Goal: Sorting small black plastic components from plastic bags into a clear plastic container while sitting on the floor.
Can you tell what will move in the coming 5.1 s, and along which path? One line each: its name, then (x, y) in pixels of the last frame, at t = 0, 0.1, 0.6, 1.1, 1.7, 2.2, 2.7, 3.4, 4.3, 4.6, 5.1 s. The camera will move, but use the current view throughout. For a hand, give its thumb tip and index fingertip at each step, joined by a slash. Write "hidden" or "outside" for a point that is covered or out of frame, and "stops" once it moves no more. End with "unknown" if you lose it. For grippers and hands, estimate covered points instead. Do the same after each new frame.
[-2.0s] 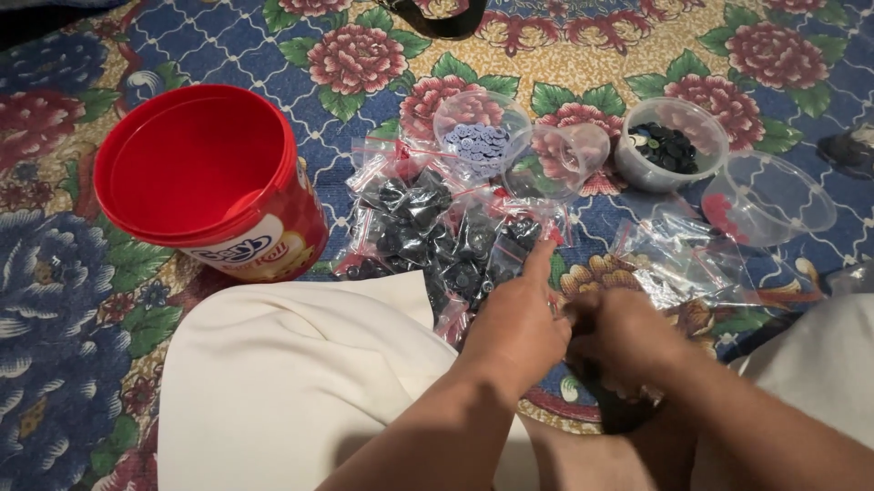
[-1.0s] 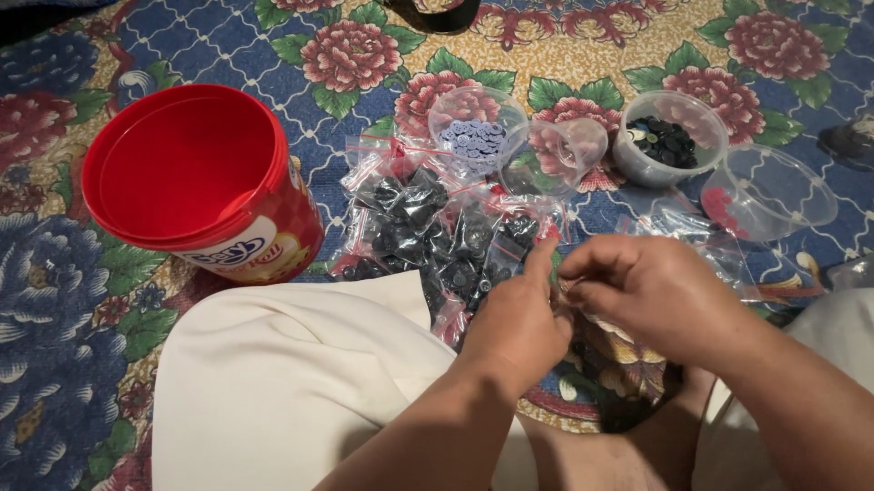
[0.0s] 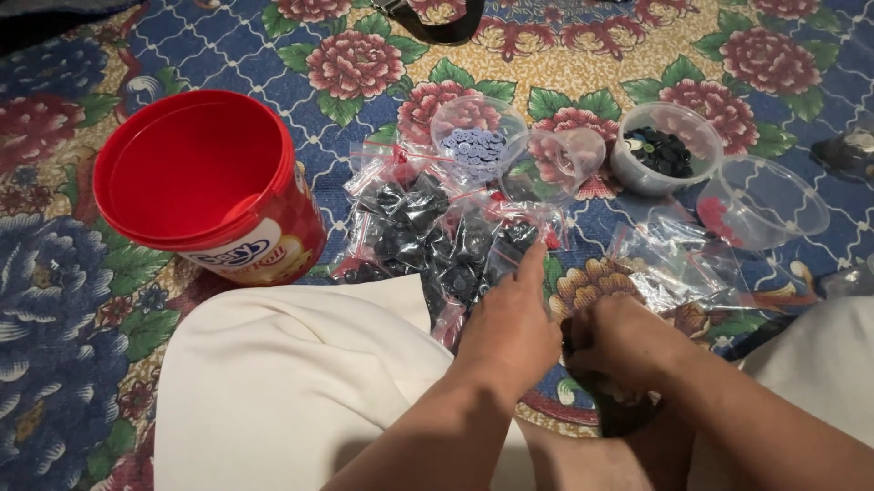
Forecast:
small zip bag filled with black buttons: hidden hidden hidden hidden hidden hidden hidden hidden (545, 334) (551, 325) (504, 279)
left hand: (550, 321)/(534, 247) (550, 323)/(534, 248) (551, 329)/(545, 250) (544, 312)/(525, 239) (555, 326)/(535, 247) (545, 318)/(529, 242) (543, 324)/(525, 241) (548, 326)/(525, 253) (547, 310)/(548, 302) (538, 308)/(539, 317) (540, 293)/(545, 306)
right hand: (571, 366)/(575, 355) (578, 348)/(579, 340) (558, 323)/(552, 321) (566, 361)/(562, 334) (555, 308)/(556, 295) (555, 294)/(549, 295) (614, 319)/(627, 307) (588, 326)/(583, 316) (565, 310)/(561, 308) (566, 308)/(563, 308) (563, 297)/(560, 308)

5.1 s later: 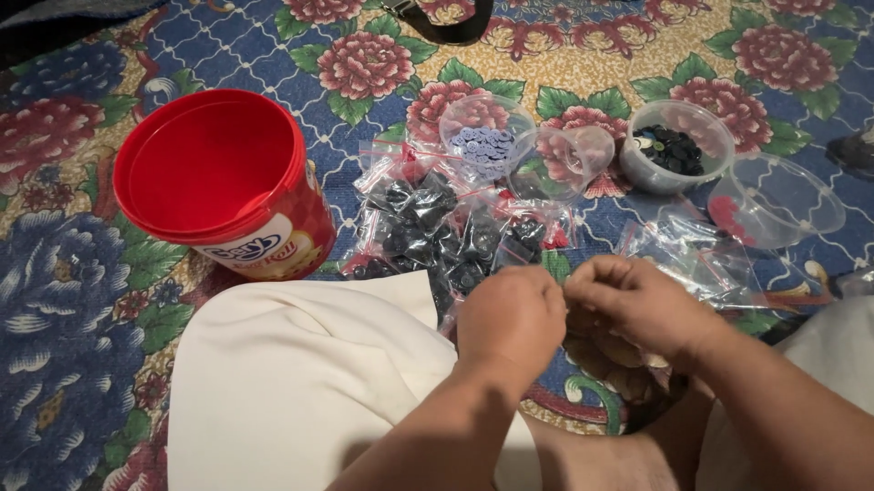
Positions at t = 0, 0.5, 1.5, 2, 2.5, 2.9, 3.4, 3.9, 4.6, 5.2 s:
clear plastic tub of black buttons: (676, 147) (676, 147) (628, 261) (631, 305) (640, 312) (627, 316) stops
small zip bag filled with black buttons: (511, 276) (462, 228) (463, 235) stops
small clear zip bag: hidden hidden hidden hidden (625, 263) (570, 304) (559, 294) (575, 314) (563, 305) (560, 301)
left hand: (548, 291)/(553, 304) (498, 244)/(473, 222) (568, 283)/(557, 290) (566, 317)/(551, 279) (577, 298)/(568, 264) (573, 312)/(571, 302) (560, 298)/(554, 307) (564, 319)/(564, 319) (572, 326)/(556, 317) (571, 313)/(565, 301)
right hand: (571, 295)/(568, 306) (638, 311)/(633, 301) (609, 315)/(615, 305) (682, 279)/(661, 253) (655, 264)/(637, 239) (579, 311)/(569, 314) (625, 270)/(612, 265) (625, 321)/(624, 310) (594, 305)/(571, 302) (629, 315)/(623, 312)

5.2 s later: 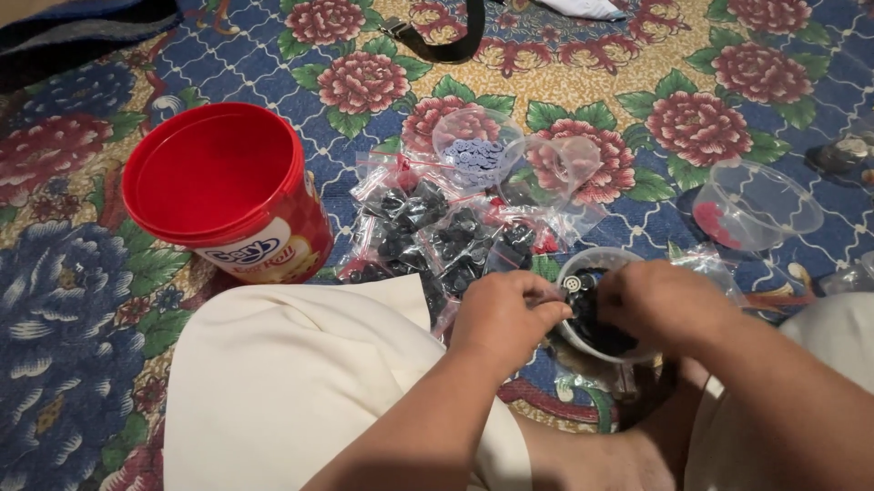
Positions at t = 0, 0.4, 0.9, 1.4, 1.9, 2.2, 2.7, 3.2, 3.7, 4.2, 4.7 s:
left hand: (560, 313)/(554, 302) (557, 324)/(550, 309) (557, 331)/(545, 316) (551, 307)/(550, 299) (555, 326)/(556, 319) (564, 333)/(546, 309) (551, 312)/(553, 304) (557, 320)/(556, 314) (561, 323)/(554, 311) (550, 328)/(547, 314) (580, 325)/(544, 269)
right hand: (618, 318)/(612, 315) (579, 303)/(578, 307) (560, 309)/(562, 320) (614, 350)/(627, 336) (623, 301)/(623, 318) (579, 312)/(576, 314) (611, 311)/(601, 292) (589, 331)/(591, 320) (609, 301)/(590, 279) (564, 311)/(552, 306) (574, 265)/(575, 267)

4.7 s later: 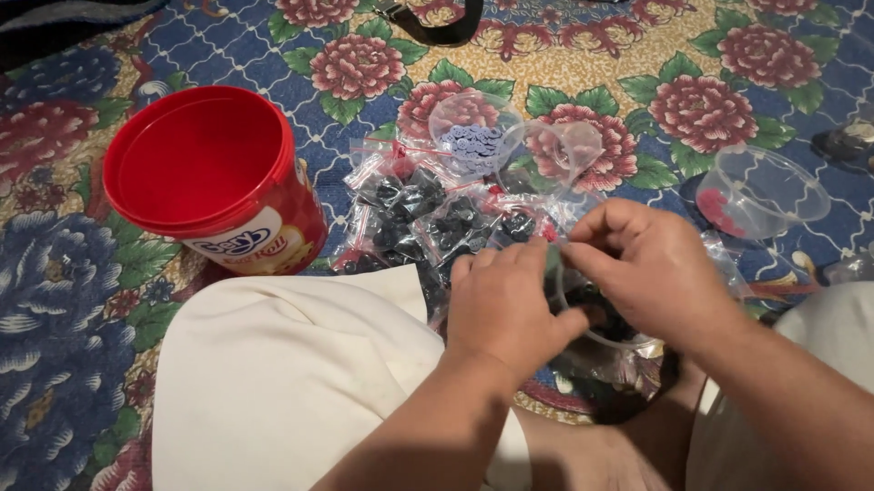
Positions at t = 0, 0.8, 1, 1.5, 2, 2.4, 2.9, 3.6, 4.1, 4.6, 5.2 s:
small clear zip bag: (556, 280) (560, 282) (562, 286) (552, 283) (544, 289) (499, 245) (531, 271) (532, 273) (485, 227) (567, 268) (535, 270)
left hand: (580, 316)/(543, 260) (558, 298)/(554, 273) (562, 304)/(552, 289) (549, 300)/(545, 273) (554, 308)/(542, 281) (516, 253)/(497, 211) (542, 294)/(530, 250) (542, 298)/(520, 253) (521, 235)/(476, 196) (582, 294)/(565, 249) (542, 287)/(528, 244)
right hand: (574, 255)/(575, 258) (643, 285)/(629, 279) (637, 282)/(622, 275) (582, 261)/(579, 259) (557, 282)/(549, 276) (573, 292)/(574, 273) (558, 285)/(558, 278) (577, 262)/(567, 256) (606, 288)/(596, 274) (594, 274)/(592, 276) (592, 312)/(582, 292)

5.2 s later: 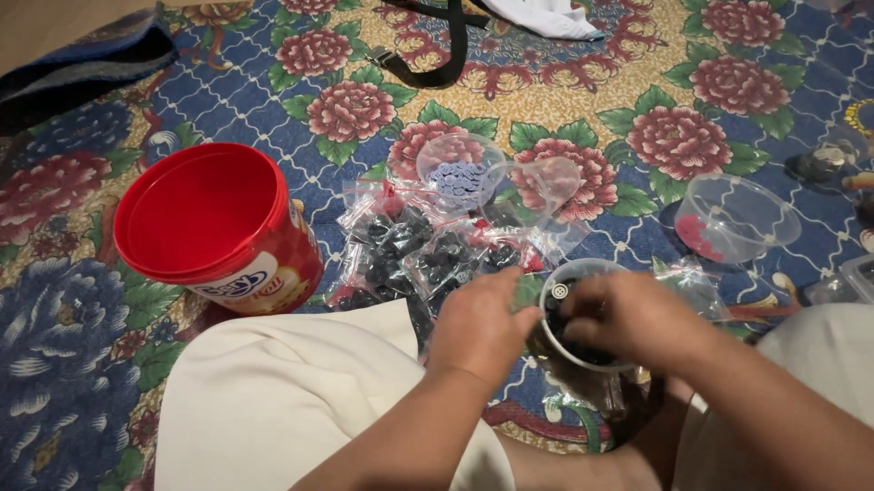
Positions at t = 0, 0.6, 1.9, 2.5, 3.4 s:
small clear zip bag: (523, 297) (530, 325) (539, 315) (553, 324) (540, 313)
left hand: (529, 314)/(515, 272) (540, 342)/(529, 296) (551, 333)/(546, 290) (560, 351)/(549, 302) (553, 334)/(544, 291)
right hand: (581, 337)/(571, 317) (583, 321)/(572, 312) (589, 322)/(587, 304) (606, 314)/(599, 296) (577, 296)/(575, 298)

